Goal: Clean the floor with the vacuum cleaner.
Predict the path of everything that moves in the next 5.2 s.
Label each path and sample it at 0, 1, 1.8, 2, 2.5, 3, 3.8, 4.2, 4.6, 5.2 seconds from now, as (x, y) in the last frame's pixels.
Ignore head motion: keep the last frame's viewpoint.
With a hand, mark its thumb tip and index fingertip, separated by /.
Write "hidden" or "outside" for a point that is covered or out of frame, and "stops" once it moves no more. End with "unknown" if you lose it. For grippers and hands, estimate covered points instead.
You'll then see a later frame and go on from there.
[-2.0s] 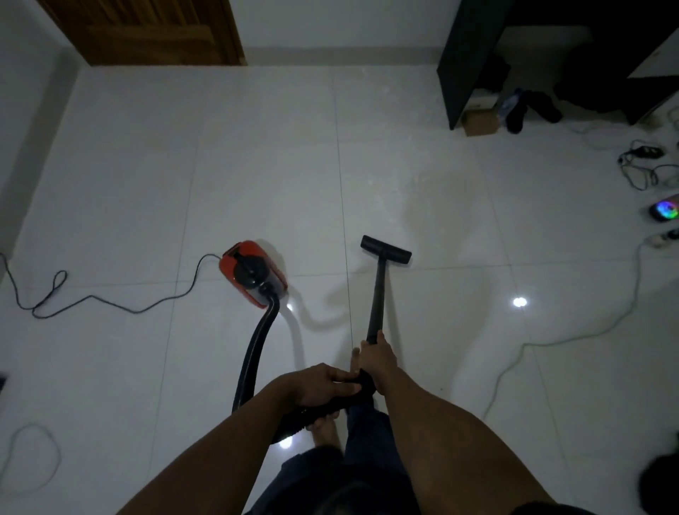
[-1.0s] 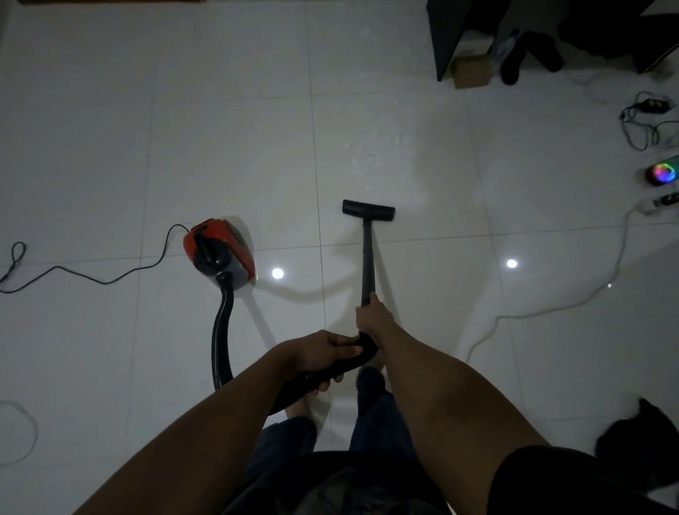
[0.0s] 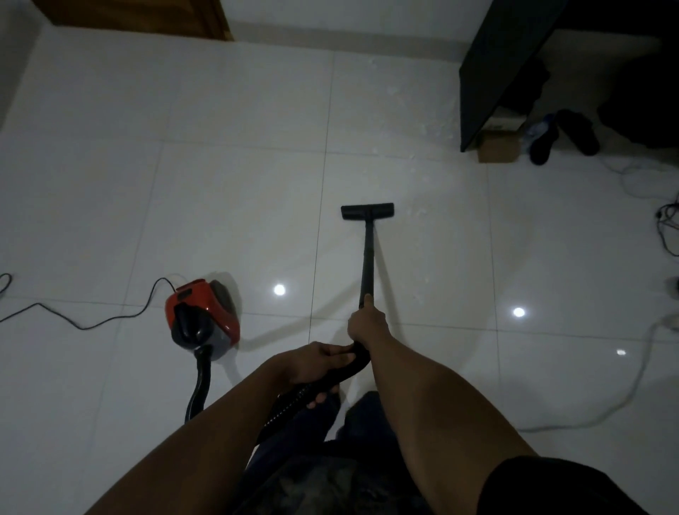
black vacuum wand with floor nozzle: (368, 270) (380, 84) outside outside outside outside (410, 170) (421, 292) (405, 461) (406, 511)
black ribbed vacuum hose: (274, 416) (318, 172) (312, 57) (326, 34) (324, 31) (299, 90) (324, 317) (306, 465) outside outside
left hand: (354, 355)/(352, 351) (376, 121)/(370, 136) (361, 19)/(357, 40) outside/(366, 14) outside/(367, 11) (363, 40)/(361, 55) (398, 260)/(391, 257) (397, 408)/(392, 389) outside outside
right hand: (359, 319)/(372, 291) (371, 129)/(384, 118) (359, 44)/(372, 36) (365, 22)/(377, 17) (369, 15)/(379, 13) (364, 52)/(380, 41) (392, 225)/(408, 209) (395, 343)/(415, 319) (377, 500)/(392, 469) outside/(405, 500)

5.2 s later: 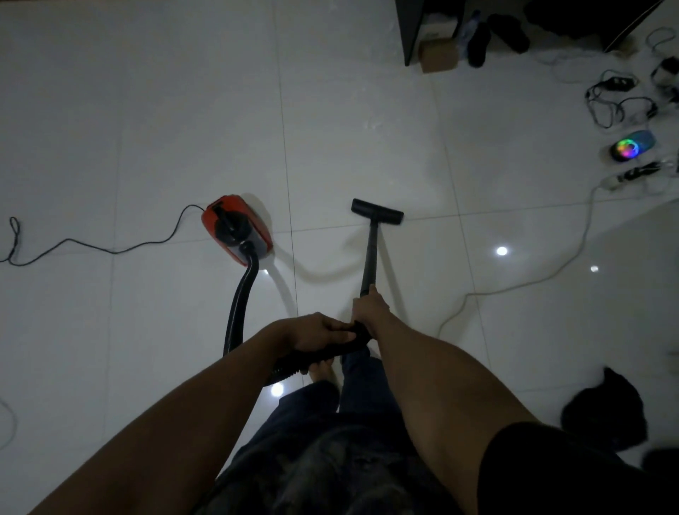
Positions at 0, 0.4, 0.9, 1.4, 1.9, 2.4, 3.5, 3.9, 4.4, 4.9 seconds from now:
black vacuum wand with floor nozzle: (370, 264) (392, 220) (414, 146) (397, 82) (389, 22) outside outside outside outside outside
black ribbed vacuum hose: (234, 331) (262, 296) (308, 223) (355, 169) (351, 93) (352, 14) outside outside outside outside
left hand: (354, 334)/(354, 330) (387, 287)/(383, 289) (426, 196)/(418, 204) (409, 119)/(403, 133) (401, 49)/(395, 70) outside outside outside outside outside
right hand: (359, 303)/(376, 282) (381, 263)/(393, 245) (411, 192)/(415, 176) (399, 128)/(402, 114) (388, 72)/(391, 60) (378, 5)/outside outside outside outside outside

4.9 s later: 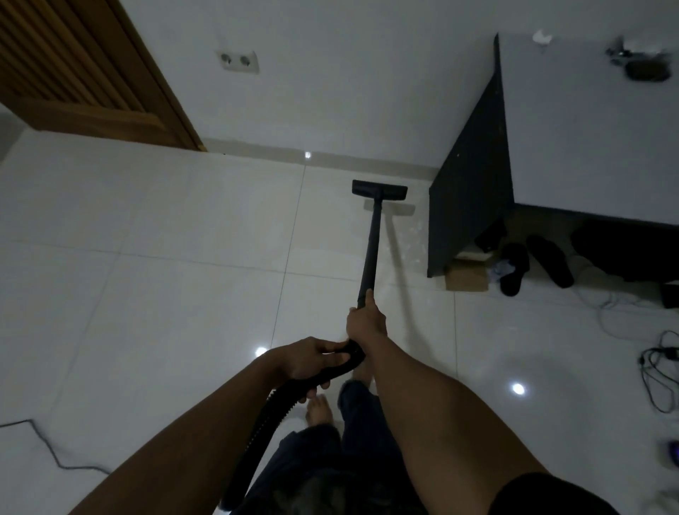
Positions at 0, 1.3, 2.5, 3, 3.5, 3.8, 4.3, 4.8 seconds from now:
black vacuum wand with floor nozzle: (371, 256) outside outside (437, 406) (429, 306) (435, 245) (446, 184) (441, 173)
black ribbed vacuum hose: (261, 433) outside outside outside (346, 443) (369, 366) (404, 278) (406, 269)
left hand: (348, 354)/(348, 348) outside outside outside (427, 386)/(417, 380) (438, 309)/(427, 311) (454, 233)/(445, 240) (449, 219)/(439, 226)
right hand: (355, 308)/(372, 288) outside outside (423, 450)/(435, 421) (412, 345)/(425, 331) (420, 290)/(432, 278) (436, 227)/(443, 219) (434, 215)/(441, 206)

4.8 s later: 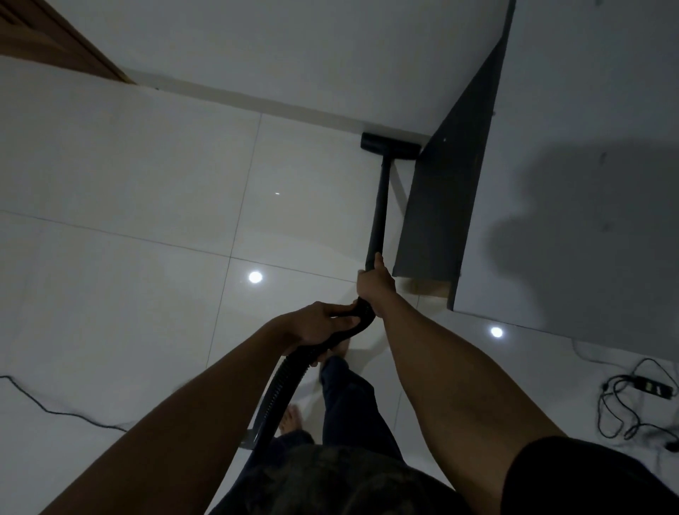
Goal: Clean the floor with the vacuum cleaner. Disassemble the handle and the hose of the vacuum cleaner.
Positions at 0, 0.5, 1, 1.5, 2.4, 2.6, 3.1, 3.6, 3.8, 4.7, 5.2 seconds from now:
black vacuum wand with floor nozzle: (379, 217) (304, 246) (99, 410) outside outside outside outside outside (15, 423) outside outside
black ribbed vacuum hose: (276, 398) (225, 450) outside outside outside outside outside outside outside outside outside
left hand: (358, 318)/(355, 307) (293, 348)/(299, 329) outside/(111, 466) outside outside outside outside (41, 506)/(30, 513) (75, 468)/(75, 471) (87, 451)/(89, 445) (89, 456)/(89, 450)
right hand: (364, 271)/(382, 251) (305, 290)/(321, 260) (137, 406)/(150, 402) outside outside outside outside (12, 479)/(37, 454) (58, 448)/(71, 428) (83, 450)/(99, 443) (121, 451)/(103, 436)

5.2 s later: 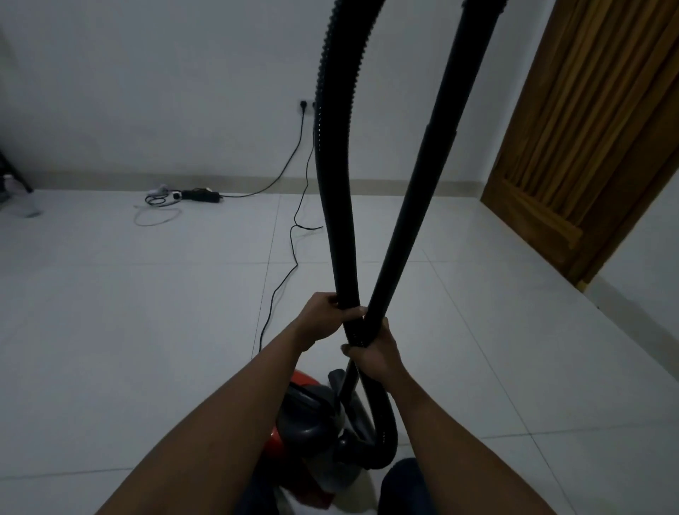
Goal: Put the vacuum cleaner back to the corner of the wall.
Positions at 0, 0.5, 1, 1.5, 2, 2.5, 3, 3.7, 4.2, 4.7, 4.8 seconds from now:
red and black vacuum cleaner body: (308, 431) (308, 431) (308, 431) (308, 431) (308, 431) (308, 431) (297, 417) (282, 397) (275, 388) (292, 393) (290, 396)
black vacuum wand with floor nozzle: (412, 212) (392, 235) (381, 238) (381, 238) (384, 245) (384, 235) (392, 233) (418, 239) (416, 246) (425, 246) (429, 244)
black ribbed vacuum hose: (333, 181) (323, 207) (324, 219) (324, 218) (335, 225) (330, 213) (338, 204) (367, 207) (365, 213) (388, 207) (398, 202)
left hand: (365, 309)/(360, 309) (307, 385)/(281, 372) (315, 383)/(281, 370) (305, 393)/(287, 391) (315, 383)/(277, 361) (319, 382)/(309, 352) (330, 403)/(315, 365) (309, 364)/(287, 356) (299, 348)/(272, 350) (312, 367)/(300, 356) (311, 362)/(298, 355)
right hand: (343, 349)/(364, 323) (343, 344)/(355, 323) (339, 334)/(352, 315) (341, 333)/(353, 314) (343, 331)/(354, 311) (343, 331)/(355, 312) (348, 330)/(360, 310) (348, 314)/(383, 305) (361, 310)/(387, 308) (371, 323)/(381, 319) (374, 323)/(384, 320)

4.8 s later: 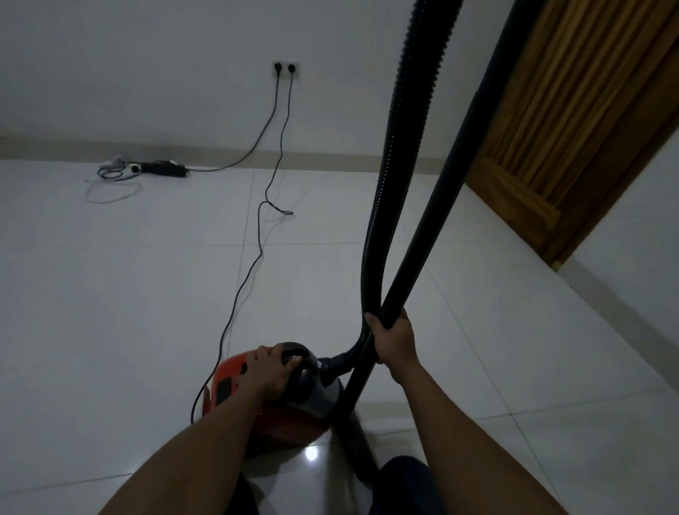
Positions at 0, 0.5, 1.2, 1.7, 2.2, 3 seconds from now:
red and black vacuum cleaner body: (276, 395) (279, 390) (292, 263) (338, 21) outside (436, 33)
black vacuum wand with floor nozzle: (429, 228) (393, 256) (532, 13) outside outside outside
black ribbed vacuum hose: (395, 181) (354, 226) outside outside outside outside
left hand: (297, 358)/(283, 349) (299, 349)/(282, 343) (331, 191)/(315, 203) outside outside (445, 13)/(445, 18)
right hand: (368, 316)/(378, 311) (358, 306)/(370, 297) (455, 75)/(460, 96) outside outside outside

